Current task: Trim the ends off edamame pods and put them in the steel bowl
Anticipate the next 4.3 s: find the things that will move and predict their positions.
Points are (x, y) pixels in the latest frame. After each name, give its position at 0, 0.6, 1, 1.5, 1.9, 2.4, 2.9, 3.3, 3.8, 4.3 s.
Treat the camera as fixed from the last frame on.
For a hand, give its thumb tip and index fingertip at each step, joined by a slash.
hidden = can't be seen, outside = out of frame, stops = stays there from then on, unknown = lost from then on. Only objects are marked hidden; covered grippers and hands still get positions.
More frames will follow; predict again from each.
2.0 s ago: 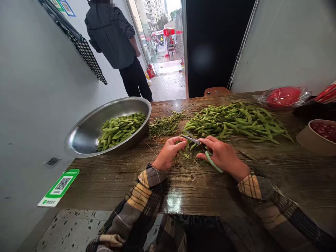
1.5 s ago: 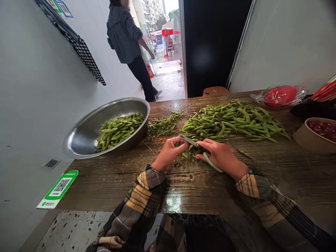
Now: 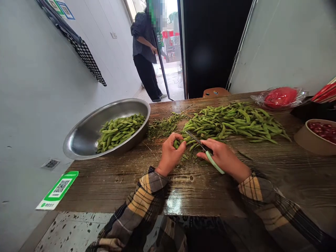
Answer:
scissors with mint-green handles: (205, 148) (205, 146) (211, 140) (211, 139) (208, 142) (204, 148) (201, 150) (203, 149) (204, 145) (202, 148)
handful of green edamame pods: (178, 143) (147, 124) hidden hidden hidden hidden hidden hidden hidden hidden
handful of green edamame pods: hidden hidden hidden hidden (183, 140) (183, 140) (188, 151) (191, 150) (183, 142) (185, 144)
left hand: (184, 143)/(182, 142) (149, 123)/(149, 122) (137, 118)/(136, 115) (182, 135)/(186, 132) (186, 142)/(188, 143) (189, 142)/(188, 140) (194, 145)/(195, 147) (195, 146)/(196, 147) (184, 138)/(181, 137) (186, 140)/(184, 139)
right hand: (198, 154)/(197, 145) (200, 150)/(200, 140) (204, 143)/(204, 134) (203, 142)/(204, 134) (201, 145)/(201, 137) (199, 157)/(198, 142) (196, 160)/(194, 144) (199, 155)/(197, 143) (199, 156)/(197, 139) (196, 159)/(196, 141)

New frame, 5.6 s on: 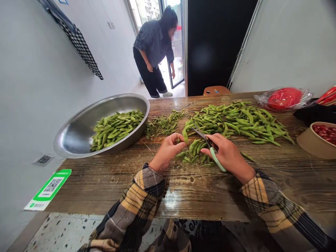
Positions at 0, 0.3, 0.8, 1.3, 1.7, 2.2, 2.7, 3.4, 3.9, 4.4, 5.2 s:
scissors with mint-green handles: (209, 145) (209, 145) (205, 149) (205, 149) (206, 147) (206, 146) (206, 148) (208, 146) (205, 149) stops
handful of green edamame pods: (184, 137) (183, 138) (186, 144) (187, 145) (185, 136) (183, 139) (183, 139) (178, 150) (179, 142) (182, 145) (180, 152)
left hand: (188, 144)/(186, 141) (186, 138)/(191, 139) (195, 146)/(191, 147) (196, 147)/(197, 148) (190, 141)/(188, 143) (187, 140)/(186, 139) (185, 137)/(185, 138) (183, 155)/(182, 155) (189, 144)/(188, 144) (194, 147)/(193, 148) (190, 142)/(188, 141)
right hand: (202, 150)/(203, 137) (202, 151)/(202, 139) (198, 158)/(198, 142) (200, 157)/(199, 143) (200, 154)/(199, 143) (199, 156)/(199, 140) (199, 155)/(199, 144) (201, 151)/(201, 141) (199, 159)/(197, 143) (198, 158)/(197, 146) (199, 157)/(199, 143)

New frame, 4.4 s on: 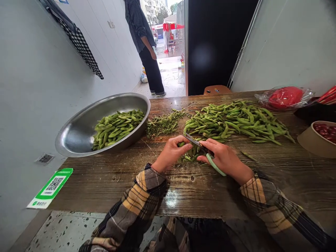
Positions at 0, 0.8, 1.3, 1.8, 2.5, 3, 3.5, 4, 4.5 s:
scissors with mint-green handles: (204, 149) (206, 148) (210, 144) (208, 145) (207, 147) (207, 146) (206, 147) (207, 146) (208, 144)
handful of green edamame pods: (182, 144) (180, 151) (178, 147) (187, 144) (184, 143) (179, 143) (179, 147) (179, 148) (186, 145)
left hand: (194, 146)/(193, 147) (190, 141)/(188, 141) (180, 134)/(180, 139) (193, 146)/(193, 145) (196, 145)/(193, 144) (186, 136)/(183, 136) (189, 137)/(184, 138) (184, 136)/(182, 136) (191, 148)/(189, 147)
right hand: (199, 157)/(198, 145) (199, 156)/(199, 142) (201, 148)/(203, 136) (201, 150)/(200, 139) (200, 155)/(199, 142) (200, 153)/(201, 139) (199, 156)/(199, 141) (200, 152)/(201, 140) (201, 150)/(202, 138)

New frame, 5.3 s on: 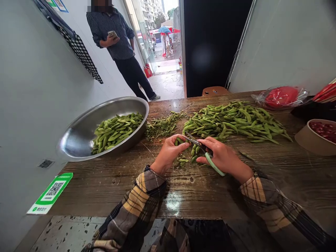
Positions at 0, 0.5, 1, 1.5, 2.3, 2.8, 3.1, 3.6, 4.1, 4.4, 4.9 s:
scissors with mint-green handles: (204, 148) (205, 150) (206, 147) (206, 148) (210, 141) (213, 138) (213, 138) (212, 139) (209, 144) (207, 150) (208, 150)
handful of green edamame pods: (180, 142) (181, 145) (177, 147) (179, 144) (169, 133) hidden hidden hidden hidden hidden hidden
handful of green edamame pods: hidden hidden hidden hidden hidden hidden hidden (183, 132) (188, 134) (192, 142) (189, 143)
left hand: (192, 144)/(190, 141) (194, 146)/(192, 146) (184, 137)/(180, 138) (189, 141)/(184, 141) (170, 132)/(170, 132) unknown
right hand: (197, 159)/(196, 143) (198, 159)/(197, 147) (199, 155)/(199, 141) (198, 157)/(198, 142) (202, 146)/(203, 136) (206, 141)/(206, 131) (205, 141)/(207, 132) (204, 142)/(205, 133) (201, 152)/(201, 137) (199, 159)/(198, 142) (200, 158)/(198, 145)

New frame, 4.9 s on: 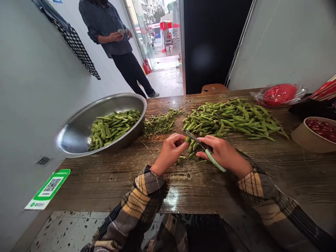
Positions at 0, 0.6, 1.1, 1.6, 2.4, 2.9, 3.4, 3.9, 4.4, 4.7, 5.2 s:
scissors with mint-green handles: (205, 147) (204, 143) (202, 145) (203, 146) (207, 139) (205, 141) (203, 145) (203, 144) (200, 145) (202, 146) (205, 141)
handful of green edamame pods: (186, 140) (179, 135) (181, 135) (182, 137) (183, 138) (181, 135) (182, 139) stops
left hand: (190, 143)/(188, 145) (180, 136)/(178, 134) (183, 137)/(182, 136) (183, 137)/(181, 137) (187, 140)/(186, 140) (188, 136)/(185, 136) (192, 140)/(193, 140) (189, 138)/(186, 137) (191, 138)/(187, 138) (191, 139)/(187, 139) (190, 140)/(188, 141)
right hand: (197, 155)/(195, 142) (197, 153)/(197, 137) (194, 155)/(194, 139) (196, 152)/(196, 140) (199, 143)/(200, 133) (197, 150)/(198, 135) (196, 153)/(195, 140) (196, 152)/(196, 139) (195, 156)/(193, 140) (196, 154)/(195, 143) (198, 146)/(198, 135)

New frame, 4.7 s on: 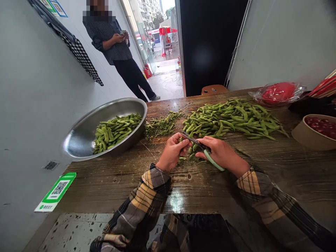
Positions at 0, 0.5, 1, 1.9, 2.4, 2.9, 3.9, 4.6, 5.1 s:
scissors with mint-green handles: (202, 147) (204, 141) (205, 141) (204, 145) (203, 146) (204, 145) (203, 145) (202, 144) (200, 147)
left hand: (190, 140)/(187, 141) (190, 141)/(189, 142) (190, 143)/(187, 143) (190, 140)/(190, 137) (195, 143)/(197, 141) (189, 139)/(188, 140) (183, 135)/(181, 136) stops
right hand: (196, 155)/(195, 144) (198, 147)/(198, 136) (199, 146)/(200, 135) (198, 154)/(196, 141) (197, 156)/(195, 141) (198, 153)/(196, 142) (197, 152)/(196, 140) (195, 152)/(195, 140) (193, 156)/(193, 143)

